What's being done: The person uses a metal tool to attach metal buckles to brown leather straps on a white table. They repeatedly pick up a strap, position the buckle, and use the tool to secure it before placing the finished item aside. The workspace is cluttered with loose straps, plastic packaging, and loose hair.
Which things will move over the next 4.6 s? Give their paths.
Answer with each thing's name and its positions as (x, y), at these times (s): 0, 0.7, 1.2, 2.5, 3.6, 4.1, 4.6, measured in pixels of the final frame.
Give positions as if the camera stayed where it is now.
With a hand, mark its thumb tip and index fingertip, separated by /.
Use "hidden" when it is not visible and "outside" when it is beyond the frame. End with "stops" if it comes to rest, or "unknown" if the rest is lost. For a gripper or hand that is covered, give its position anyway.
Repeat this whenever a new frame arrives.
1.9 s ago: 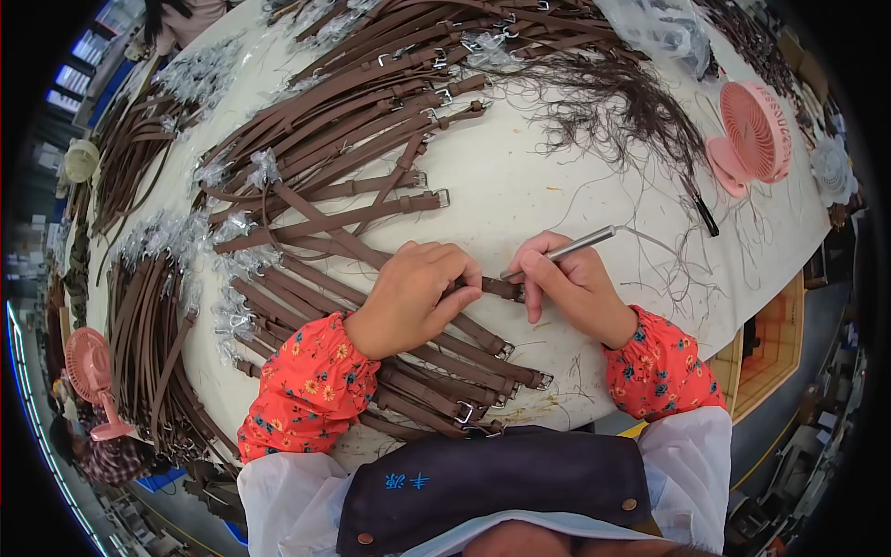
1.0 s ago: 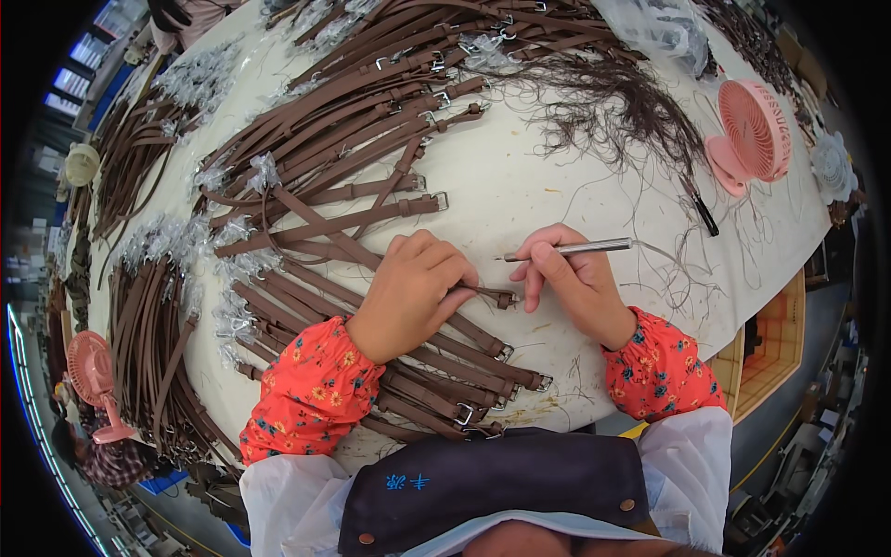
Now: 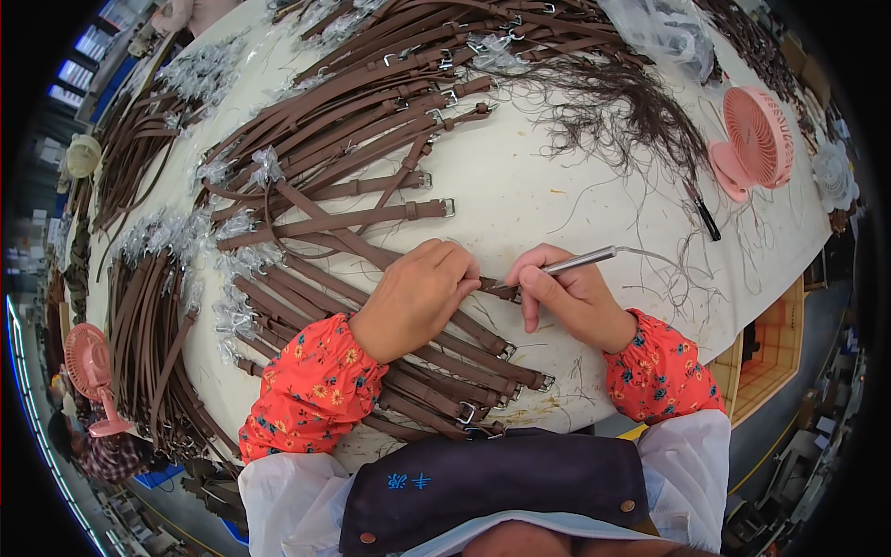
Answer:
silver pen-shaped metal tool: (558, 267) (555, 265) (558, 260) (560, 263) (532, 277) (559, 261) (553, 264)
brown leather strap with buckle: (345, 219) (345, 219) (345, 219) (336, 222) (386, 265) stops
left hand: (473, 288)/(466, 276) (471, 286)/(464, 276) (470, 279)/(474, 269) (425, 250)/(430, 220) (470, 302)/(472, 281) (473, 288)/(468, 279) (473, 286)/(468, 277)
right hand: (528, 273)/(511, 285) (524, 273)/(510, 284) (528, 265)/(515, 277) (535, 265)/(514, 265) (507, 295)/(503, 269) (534, 264)/(521, 279) (525, 270)/(514, 282)

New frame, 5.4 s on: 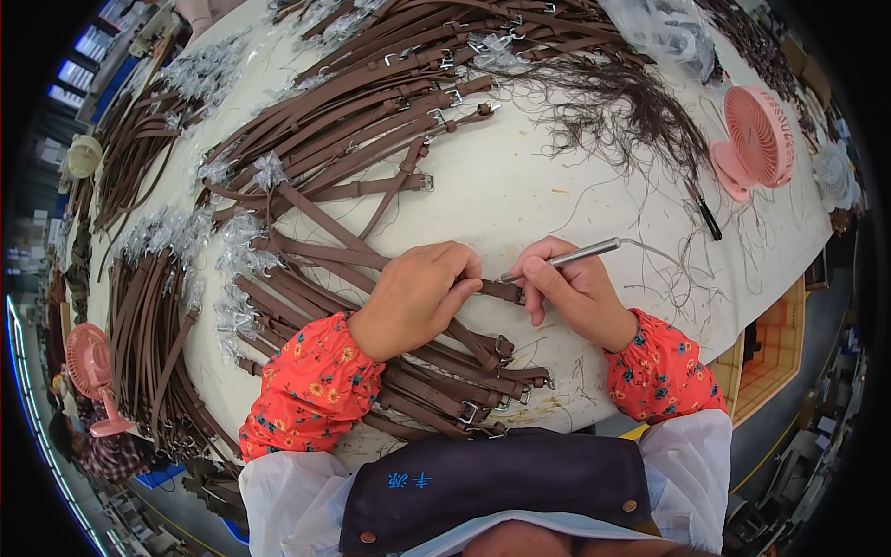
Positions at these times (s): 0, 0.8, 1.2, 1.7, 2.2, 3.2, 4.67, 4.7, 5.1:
silver pen-shaped metal tool: (560, 260) (569, 253) (568, 252) (555, 266) (554, 269) (562, 262) (531, 277) (531, 277) (544, 279)
brown leather strap with buckle: (386, 265) (385, 269) (385, 268) (385, 268) (385, 268) (382, 272) (393, 294) stops
brown leather strap with buckle: (377, 216) (377, 216) (377, 216) (377, 216) (377, 216) (377, 216) (385, 277) stops
left hand: (475, 285)/(467, 275) (468, 290)/(466, 285) (476, 291)/(478, 276) (470, 287)/(474, 277) (469, 287)/(470, 279) (466, 296)/(468, 286) (441, 291)/(443, 266) (432, 289)/(436, 263) (473, 296)/(472, 284)
right hand: (530, 266)/(517, 276) (544, 250)/(525, 257) (546, 251)/(526, 265) (528, 271)/(516, 286) (525, 275)/(513, 289) (537, 263)/(517, 266) (517, 301)/(508, 277) (517, 300)/(508, 276) (520, 295)/(521, 276)

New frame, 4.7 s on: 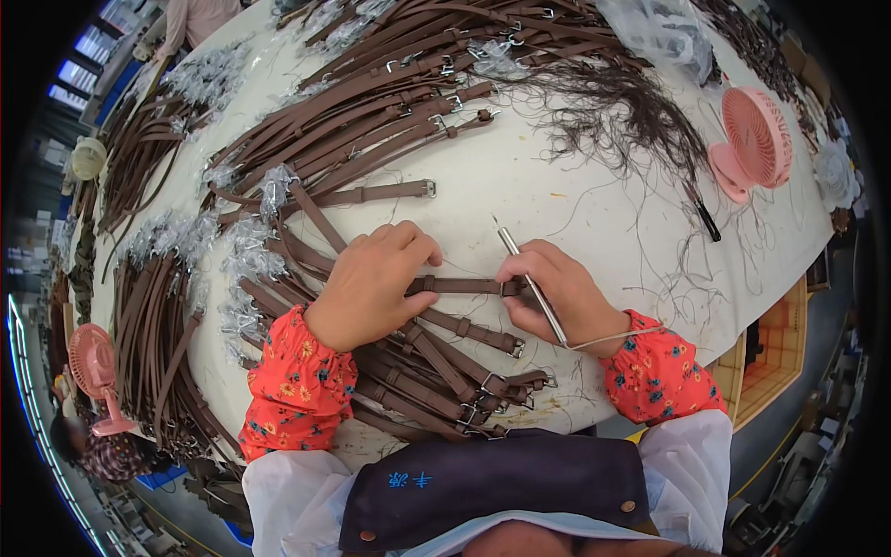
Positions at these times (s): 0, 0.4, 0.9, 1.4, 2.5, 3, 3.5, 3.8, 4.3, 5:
silver pen-shaped metal tool: (530, 280) (542, 282) (562, 259) (556, 262) (559, 261) (567, 254) (568, 251) (575, 245) (553, 272) (552, 274)
brown leather strap with buckle: (387, 280) (388, 282) (389, 281) (389, 280) (388, 282) (387, 289) (384, 294) stops
left hand: (433, 292)/(437, 266) (474, 298)/(472, 287) (476, 285)/(471, 276) (474, 285)/(468, 278) (471, 300)/(470, 292) (474, 304)/(478, 283) (468, 323)/(464, 308) (474, 306)/(485, 280) (470, 292)/(472, 287) (469, 295)/(468, 291)
right hand: (516, 303)/(507, 279) (519, 297)/(520, 278) (536, 263)/(524, 283) (527, 269)/(515, 284) (530, 266)/(516, 275) (541, 254)/(522, 261) (545, 249)/(524, 251) (557, 237)/(531, 253) (523, 279)/(512, 293) (523, 280)/(509, 294)

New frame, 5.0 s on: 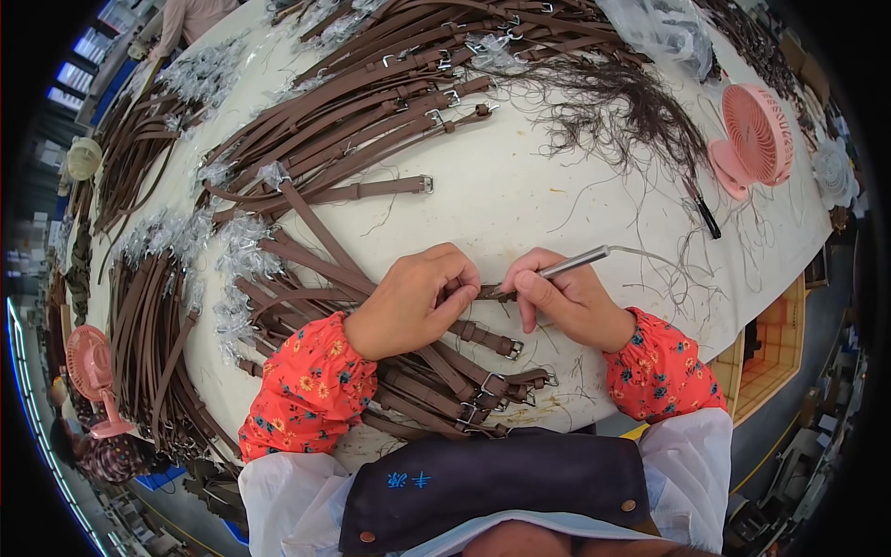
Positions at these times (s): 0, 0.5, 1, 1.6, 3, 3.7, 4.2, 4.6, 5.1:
silver pen-shaped metal tool: (553, 270) (554, 268) (555, 265) (554, 273) (550, 266) (550, 265) (551, 262) (552, 261) (564, 248)
brown leather strap with buckle: (384, 295) (385, 294) (385, 294) (380, 314) hidden hidden hidden hidden hidden
brown leather strap with buckle: (329, 195) (329, 195) (329, 195) (323, 196) (376, 244) (374, 246) (375, 244) (375, 245) (384, 236)
left hand: (468, 292)/(467, 288) (467, 294)/(465, 289) (466, 292)/(465, 287) (400, 220)/(403, 192) (465, 280)/(461, 268) (462, 267)/(465, 254) (462, 267)/(467, 260) (456, 259)/(462, 243) (474, 286)/(466, 270)

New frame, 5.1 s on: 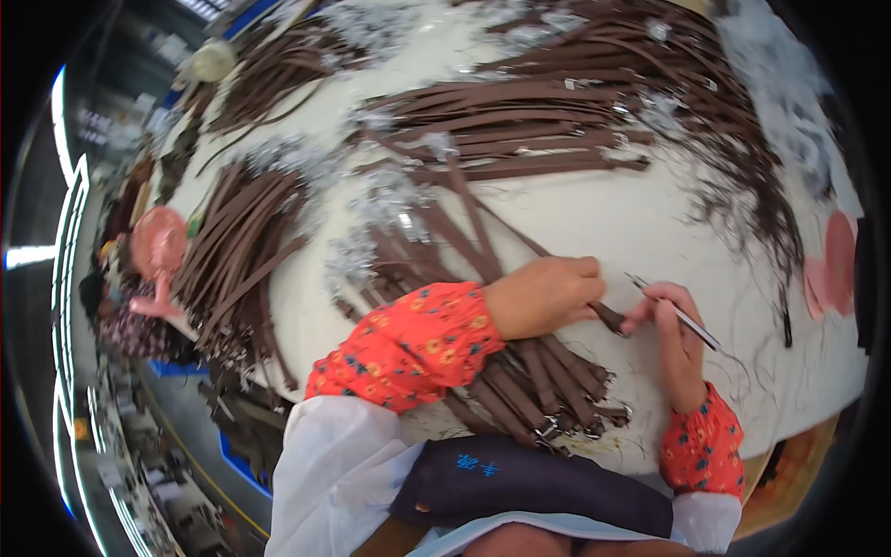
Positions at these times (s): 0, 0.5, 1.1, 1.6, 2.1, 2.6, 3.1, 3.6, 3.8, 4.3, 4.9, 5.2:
silver pen-shaped metal tool: (674, 311) (671, 314) (679, 308) (679, 305) (661, 317) (666, 313) (664, 313) (650, 327) (651, 325) (644, 316) (642, 321) (668, 310)
brown leather strap with buckle: (529, 244) (515, 256) (545, 247) (551, 248) (552, 246) (556, 247) (556, 247) (516, 297) (548, 275) stops
brown leather strap with buckle: (536, 168) (536, 168) (536, 168) (536, 168) (536, 168) (536, 168) (536, 168) (536, 168) (534, 170) (518, 257) (518, 262) (516, 266)
left hand: (585, 317)/(585, 300) (593, 322)/(598, 310) (577, 329)/(601, 308) (589, 318)/(598, 312) (590, 305)/(592, 297) (592, 304)/(591, 296) (589, 304)/(591, 296) (538, 361)/(539, 353) (563, 220)/(572, 200) (544, 287)/(561, 268) (575, 312)/(596, 282) (592, 323)/(600, 314)
right hand: (664, 301)/(644, 291) (662, 306)/(644, 296) (678, 297)/(648, 301) (681, 292)/(647, 300) (646, 308)/(621, 319) (654, 305)/(626, 313) (652, 304)/(627, 314) (633, 327)/(616, 314) (634, 326)/(616, 315) (624, 326)/(627, 303) (620, 336)/(624, 309) (649, 309)/(648, 284)

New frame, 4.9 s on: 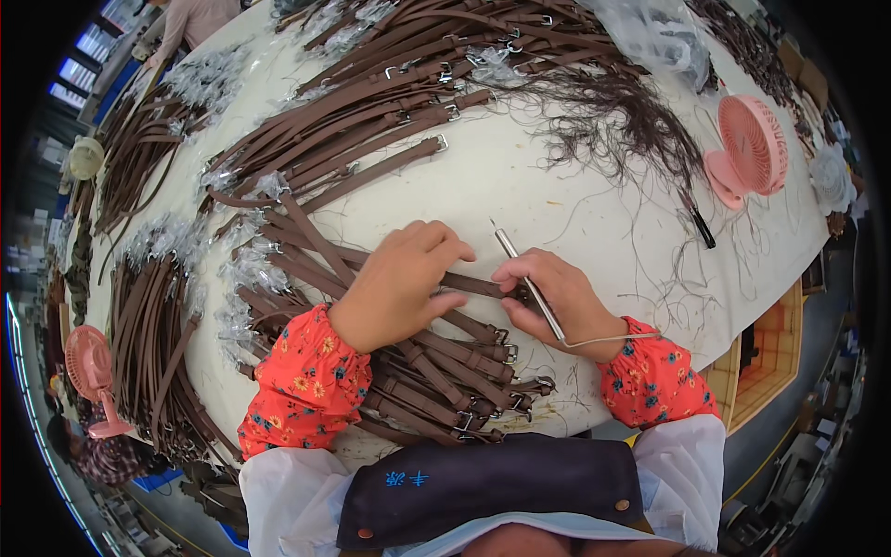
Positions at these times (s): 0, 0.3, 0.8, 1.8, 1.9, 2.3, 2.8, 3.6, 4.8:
silver pen-shaped metal tool: (529, 281) (553, 261) (555, 262) (553, 266) (547, 269) (547, 269) (547, 270) (562, 255) (551, 268)
left hand: (457, 296)/(467, 259) (479, 300)/(483, 289) (474, 289)/(472, 282) (469, 300)/(471, 288) (468, 302)/(472, 291) (469, 299)/(470, 291) (468, 289)/(469, 281) (476, 303)/(472, 289) (468, 284)/(465, 276)
right hand: (513, 304)/(503, 278) (530, 268)/(522, 243) (537, 259)/(519, 284) (533, 266)/(515, 288) (531, 270)/(515, 292) (526, 274)/(513, 295) (526, 271)/(514, 295) (548, 251)/(523, 256) (530, 266)/(510, 282)

